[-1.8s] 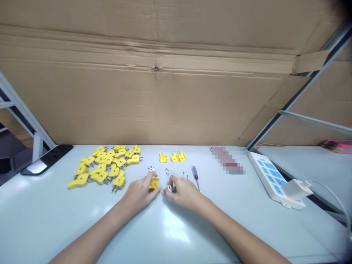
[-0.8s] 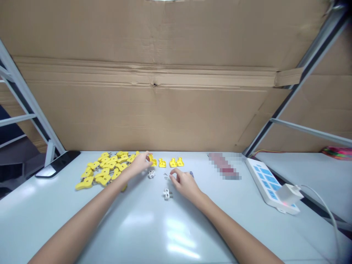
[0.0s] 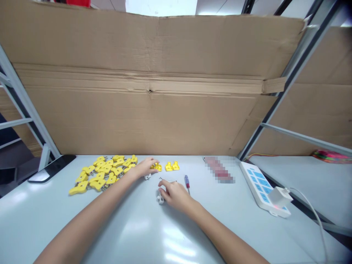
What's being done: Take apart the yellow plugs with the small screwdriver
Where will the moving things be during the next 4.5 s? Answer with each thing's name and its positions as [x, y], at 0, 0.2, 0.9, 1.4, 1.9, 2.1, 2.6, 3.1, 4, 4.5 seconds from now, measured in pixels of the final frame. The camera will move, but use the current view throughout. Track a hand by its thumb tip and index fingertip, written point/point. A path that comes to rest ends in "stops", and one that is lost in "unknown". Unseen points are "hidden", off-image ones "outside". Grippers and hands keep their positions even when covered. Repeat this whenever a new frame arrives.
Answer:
yellow plug shell half: [153, 166] [153, 165] [156, 160] [155, 160] stops
yellow plug shell half: [159, 168] [158, 167] [160, 161] stops
yellow plug shell half: [169, 167] [169, 167] [169, 167] [166, 167] [157, 169] [157, 170] [155, 169] stops
yellow plug shell half: [176, 166] [176, 166] [175, 165] [169, 164] [161, 166] [161, 169] stops
white plug insert with pins: [161, 199] [161, 199] [161, 199] [161, 199] [161, 199] [161, 199] [161, 199] [161, 199] [155, 187] [154, 184]
left hand: [157, 171]/[159, 164] [156, 169]/[157, 163] [159, 163]/[159, 158] [161, 163]/[162, 158] [153, 163]/[158, 162] [154, 170]/[156, 171] [153, 170]/[151, 171] [156, 166]/[157, 165] [156, 193]/[158, 183] [156, 189]/[158, 181]
right hand: [162, 189]/[158, 187] [162, 189]/[159, 188] [176, 173]/[169, 172] [171, 169]/[167, 172] [162, 172]/[158, 175] [163, 169]/[158, 168] [164, 171]/[161, 173] [162, 171]/[162, 171] [159, 178]/[159, 191] [157, 182]/[158, 193]

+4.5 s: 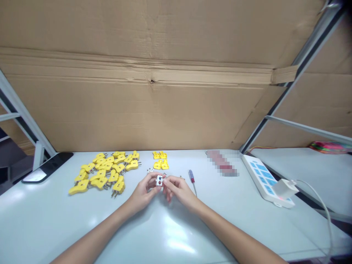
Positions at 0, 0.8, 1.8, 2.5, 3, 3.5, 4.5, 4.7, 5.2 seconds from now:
white plug insert with pins: [159, 180] [160, 185] [159, 183] [162, 188] [155, 181] [152, 174] stops
white plug insert with pins: [150, 171] [150, 171] [150, 171] [151, 173] [148, 180] [147, 179] [144, 175] stops
yellow plug: [132, 165] [132, 165] [132, 165] [132, 165] [132, 165] [132, 165] [132, 165] [133, 165] [163, 197]
left hand: [162, 186]/[163, 178] [160, 189]/[163, 182] [158, 187]/[161, 178] [152, 178]/[155, 169] [152, 186]/[154, 178] [151, 176]/[154, 173] [131, 169]/[132, 167] [130, 167]/[132, 164] [159, 199]/[162, 198]
right hand: [163, 179]/[164, 190] [160, 181]/[163, 189] [162, 183]/[157, 186] [164, 192]/[161, 188] [159, 185]/[157, 181] [165, 177]/[162, 175] [177, 170]/[174, 170] [182, 168]/[180, 167] [189, 175]/[187, 171]

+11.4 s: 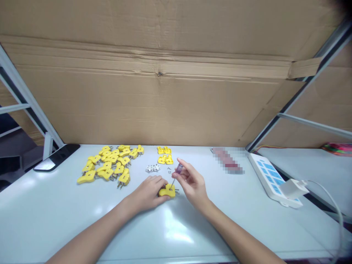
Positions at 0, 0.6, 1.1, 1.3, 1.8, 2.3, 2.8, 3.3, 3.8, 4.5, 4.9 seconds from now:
left hand: [170, 197]/[165, 193] [169, 197]/[167, 191] [170, 196]/[166, 193] [170, 197]/[167, 191] [169, 196]/[167, 192] [169, 197]/[167, 192] [169, 197]/[165, 193] [169, 197]/[166, 192] [170, 197]/[166, 192] [168, 197]/[166, 192] [169, 197]/[171, 187]
right hand: [176, 174]/[176, 160] [178, 172]/[177, 159] [175, 174]/[178, 162] [177, 172]/[178, 159] [179, 173]/[179, 159] [179, 172]/[180, 160] [178, 175]/[177, 163] [179, 175]/[178, 166] [179, 172]/[179, 162] [178, 172]/[180, 162] [181, 169]/[179, 160]

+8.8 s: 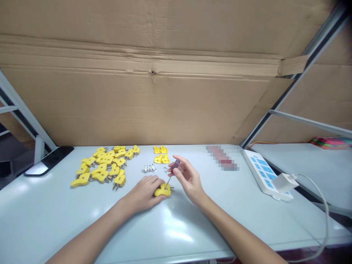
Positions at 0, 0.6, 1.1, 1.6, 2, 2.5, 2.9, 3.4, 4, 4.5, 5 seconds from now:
yellow plug: [163, 191] [163, 190] [162, 182] [159, 181] [160, 188] [162, 190] stops
small screwdriver with blue and red handle: [173, 171] [173, 171] [193, 165] [193, 166] [178, 168] [177, 169] [177, 169] [175, 169] [173, 175] stops
left hand: [166, 196]/[165, 190] [165, 196]/[165, 190] [152, 181]/[163, 179] [161, 185]/[159, 178] [163, 193]/[160, 188] [164, 195]/[161, 190] stops
right hand: [174, 170]/[172, 157] [172, 172]/[171, 159] [189, 160]/[190, 153] [187, 160]/[188, 155] [178, 161]/[183, 154] [177, 162]/[181, 155] [176, 164]/[180, 157] [179, 166]/[178, 157] [173, 176]/[174, 166] stops

